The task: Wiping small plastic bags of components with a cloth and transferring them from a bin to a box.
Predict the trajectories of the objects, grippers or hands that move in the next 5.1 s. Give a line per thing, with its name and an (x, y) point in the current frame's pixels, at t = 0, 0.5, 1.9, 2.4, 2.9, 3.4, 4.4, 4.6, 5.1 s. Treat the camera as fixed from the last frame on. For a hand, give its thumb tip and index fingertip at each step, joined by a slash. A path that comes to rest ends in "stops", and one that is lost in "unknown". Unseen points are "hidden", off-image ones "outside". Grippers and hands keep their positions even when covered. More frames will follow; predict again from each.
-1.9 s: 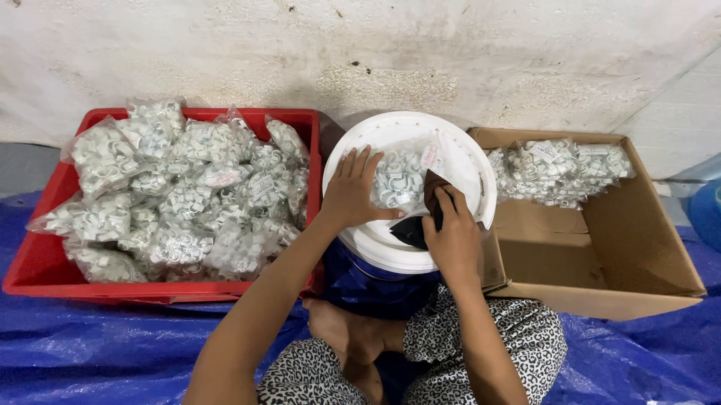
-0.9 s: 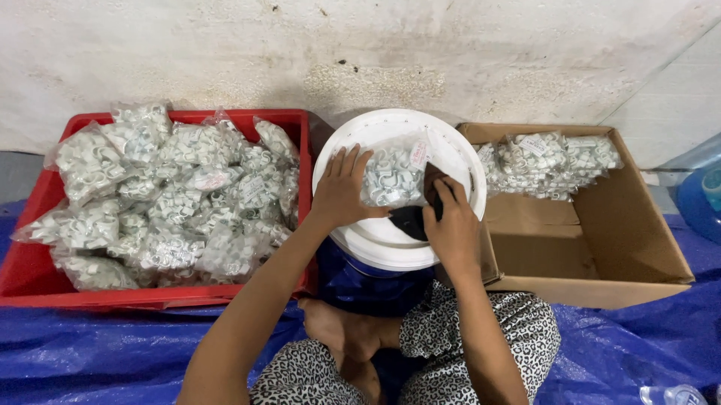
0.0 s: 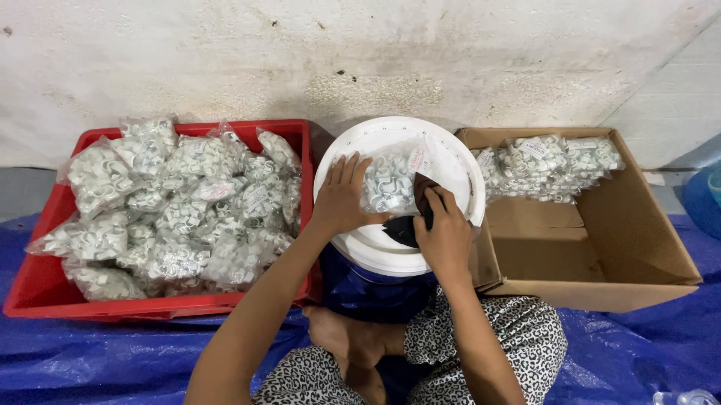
dark brown and black cloth: (417, 209) (416, 210) (409, 214) (402, 218) (398, 214) (400, 215) (423, 202) stops
right hand: (420, 216)/(426, 191) (416, 220)/(424, 191) (413, 224)/(411, 197) (407, 231)/(399, 206) (403, 230)/(397, 203) (403, 230)/(401, 202) (428, 207)/(430, 179) (421, 211)/(418, 187) (427, 209)/(426, 184)

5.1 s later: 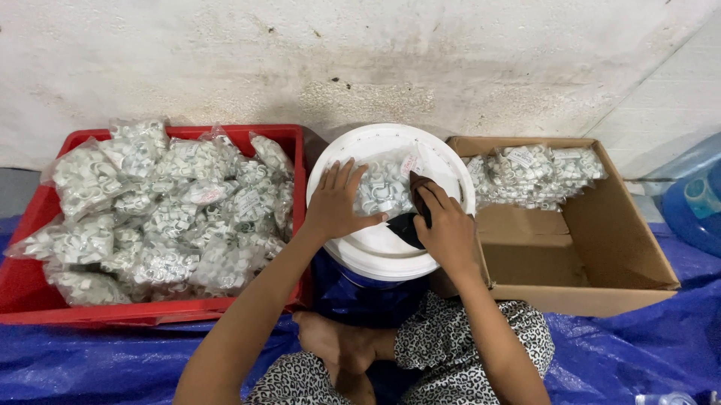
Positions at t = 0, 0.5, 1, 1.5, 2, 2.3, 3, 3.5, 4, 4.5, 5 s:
dark brown and black cloth: (415, 210) (418, 211) (417, 213) (412, 216) (415, 216) (416, 213) (419, 212) (415, 217) (408, 221) (400, 221) (416, 217)
left hand: (385, 219)/(365, 165) (386, 222)/(366, 166) (386, 221)/(366, 166) (383, 225)/(365, 170) (388, 228)/(367, 166) (394, 219)/(355, 155) stops
right hand: (420, 214)/(419, 189) (422, 216)/(426, 189) (421, 216)/(423, 191) (420, 220)/(415, 198) (418, 221)/(415, 198) (420, 217)/(422, 194) (422, 217)/(425, 193) (419, 224)/(421, 198) (410, 231)/(406, 206) (407, 233)/(403, 208) (419, 226)/(426, 200)

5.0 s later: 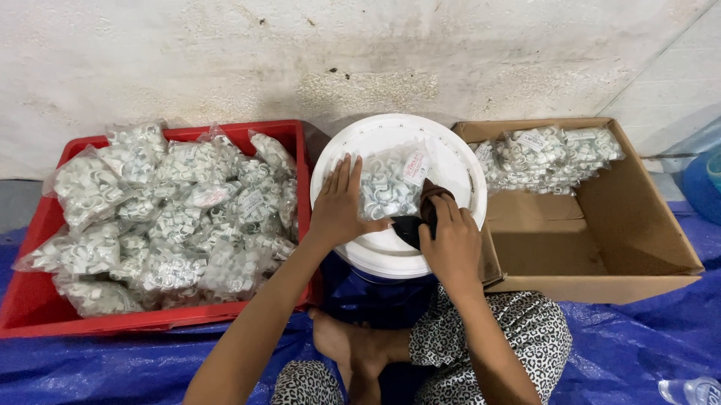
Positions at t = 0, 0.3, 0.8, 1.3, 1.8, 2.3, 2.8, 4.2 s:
dark brown and black cloth: (424, 214) (409, 216) (414, 213) (419, 215) (399, 217) (386, 220) (404, 217) (419, 214)
left hand: (391, 226)/(359, 157) (390, 226)/(359, 157) (388, 228)/(361, 158) (387, 228)/(361, 158) (386, 227)/(360, 158) (364, 225)/(360, 156) (379, 225)/(360, 155) (391, 220)/(350, 160)
right hand: (427, 224)/(433, 196) (416, 232)/(413, 205) (415, 233)/(417, 203) (425, 226)/(432, 199) (405, 238)/(395, 214) (389, 241)/(375, 221) (413, 229)/(412, 203) (423, 225)/(429, 197)

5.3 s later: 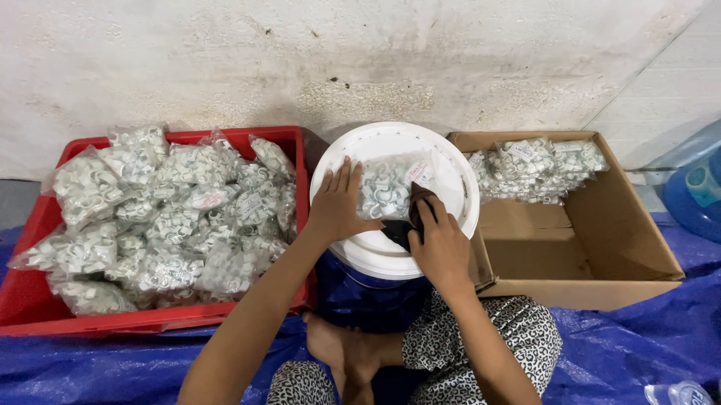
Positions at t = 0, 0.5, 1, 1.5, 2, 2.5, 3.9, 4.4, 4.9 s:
dark brown and black cloth: (412, 216) (387, 219) (407, 216) (409, 214) (414, 213) (381, 216) (422, 215) (399, 218) (432, 205)
right hand: (415, 231)/(421, 202) (395, 238)/(390, 212) (411, 232)/(415, 202) (413, 228)/(416, 199) (418, 227)/(423, 196) (389, 242)/(381, 211) (426, 222)/(431, 199) (405, 231)/(408, 201) (438, 201)/(429, 179)

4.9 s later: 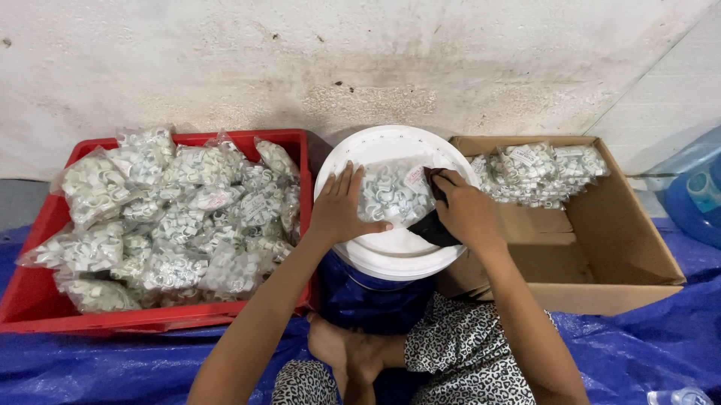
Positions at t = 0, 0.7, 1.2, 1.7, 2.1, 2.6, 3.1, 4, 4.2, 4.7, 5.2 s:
dark brown and black cloth: (436, 208) (418, 225) (433, 212) (416, 222) (421, 220) (429, 221) (408, 230) (408, 223) (413, 219) (407, 222) (401, 223)
left hand: (391, 229)/(361, 168) (391, 224)/(359, 173) (387, 227)/(364, 167) (390, 218)/(362, 160) (389, 218)/(367, 163) (368, 213)/(376, 159) (392, 225)/(367, 169) (377, 234)/(367, 168) (386, 233)/(367, 170) (389, 231)/(367, 171) (390, 227)/(369, 171)
right hand: (441, 204)/(433, 182) (428, 238)/(411, 219) (438, 219)/(432, 191) (428, 236)/(416, 215) (429, 231)/(417, 208) (434, 224)/(422, 202) (417, 240)/(404, 220) (417, 234)/(412, 206) (420, 232)/(418, 203) (416, 232)/(412, 204) (410, 237)/(401, 213)

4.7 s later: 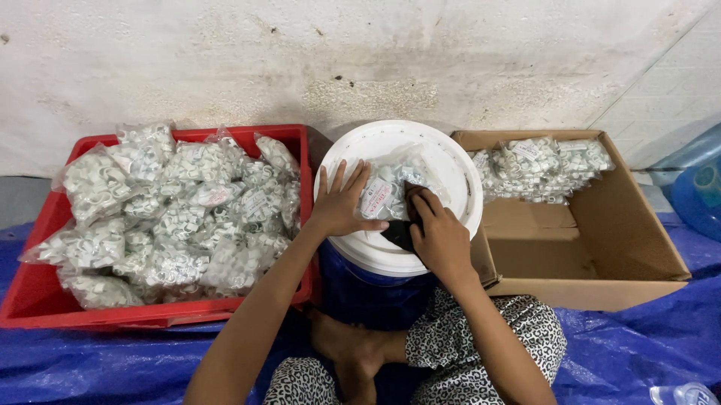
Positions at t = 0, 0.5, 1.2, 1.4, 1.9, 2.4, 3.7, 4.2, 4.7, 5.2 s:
dark brown and black cloth: (408, 217) (401, 218) (403, 217) (393, 221) (413, 215) (409, 219) (386, 228) (431, 226) (400, 225) (402, 220)
left hand: (389, 227)/(368, 165) (390, 222)/(369, 166) (388, 225)/(369, 165) (388, 225)/(369, 165) (385, 228)/(370, 165) (381, 228)/(369, 165) (376, 232)/(364, 165) (383, 232)/(365, 166) stops
right hand: (416, 227)/(413, 199) (411, 232)/(401, 208) (409, 230)/(406, 203) (403, 234)/(393, 210) (418, 226)/(418, 199) (417, 229)/(415, 203) (391, 248)/(386, 224) (437, 231)/(437, 210) (408, 237)/(402, 215) (404, 231)/(405, 203)

